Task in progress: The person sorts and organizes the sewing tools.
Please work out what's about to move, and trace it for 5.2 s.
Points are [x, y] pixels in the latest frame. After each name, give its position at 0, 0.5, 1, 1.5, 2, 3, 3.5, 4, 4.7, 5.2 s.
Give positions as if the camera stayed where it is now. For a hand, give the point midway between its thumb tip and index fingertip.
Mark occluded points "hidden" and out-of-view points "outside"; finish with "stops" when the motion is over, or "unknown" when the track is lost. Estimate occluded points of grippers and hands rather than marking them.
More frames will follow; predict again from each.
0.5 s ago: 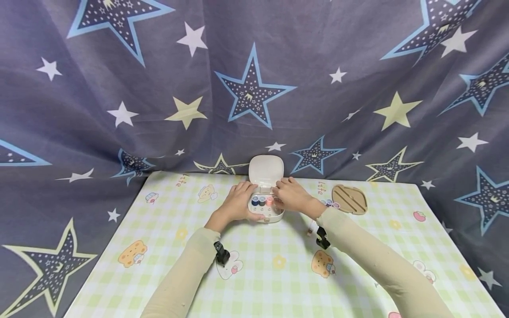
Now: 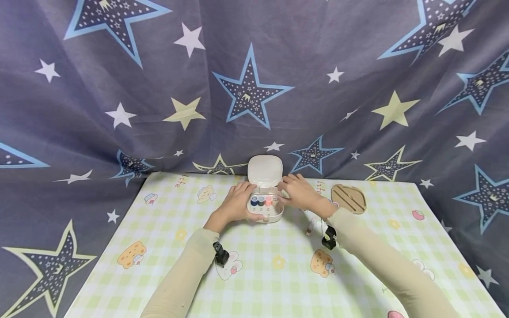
green thread spool: hidden [319, 206] [319, 206] [319, 206] [318, 204] [318, 205] [308, 201] [300, 194] [269, 196] [257, 203]
right hand: [272, 194] [296, 188] [313, 195] [315, 200] [314, 202] [313, 202] [305, 198] [292, 193] [265, 193] [253, 199]

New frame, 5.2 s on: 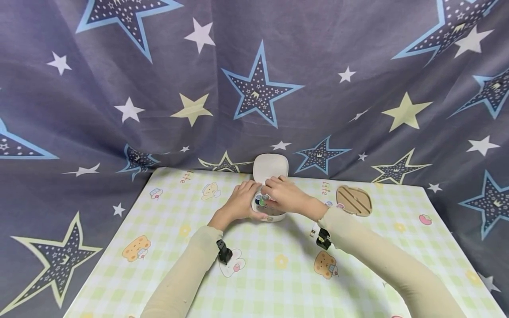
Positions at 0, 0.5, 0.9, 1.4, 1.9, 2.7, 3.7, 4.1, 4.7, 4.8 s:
right hand: [258, 198] [254, 202] [252, 203] [252, 204] [251, 204] [251, 203] [268, 190] [296, 187] [322, 194] [325, 196]

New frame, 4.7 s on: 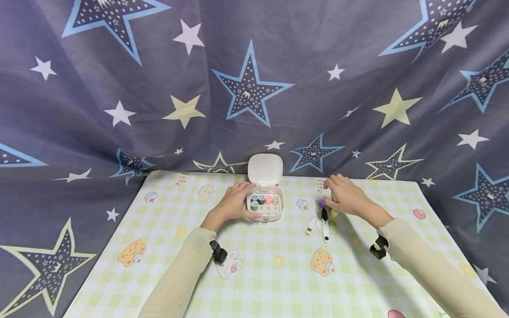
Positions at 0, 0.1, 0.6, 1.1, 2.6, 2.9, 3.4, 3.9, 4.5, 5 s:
yellow thread spool: [333, 214] [333, 214] [333, 214] [333, 214] [326, 210] [315, 205] [292, 198] [273, 197] [264, 201] [262, 203]
right hand: [317, 192] [320, 194] [327, 205] [329, 209] [324, 207] [311, 203] [289, 196] [269, 194] [261, 199] [260, 200]

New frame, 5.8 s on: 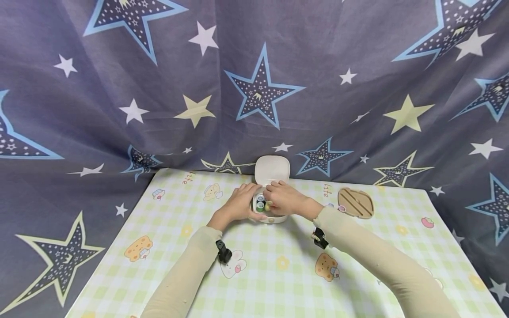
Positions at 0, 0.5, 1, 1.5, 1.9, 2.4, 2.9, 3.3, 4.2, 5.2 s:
right hand: [264, 204] [263, 205] [262, 206] [263, 207] [262, 206] [262, 206] [263, 202] [277, 192] [325, 199] [336, 210]

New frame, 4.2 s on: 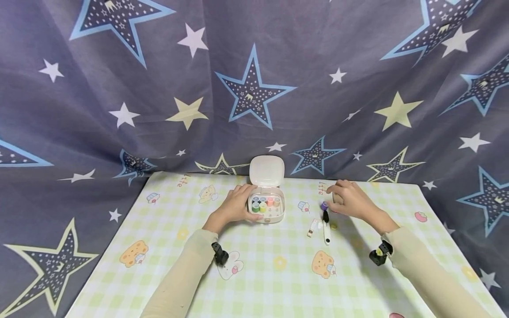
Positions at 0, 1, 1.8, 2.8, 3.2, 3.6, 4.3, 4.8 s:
magenta thread spool: hidden [334, 208] [334, 208] [333, 208] [334, 210] [336, 208] [300, 196] [275, 200]
right hand: [320, 197] [331, 208] [327, 207] [329, 207] [328, 208] [331, 208] [295, 194] [271, 199]

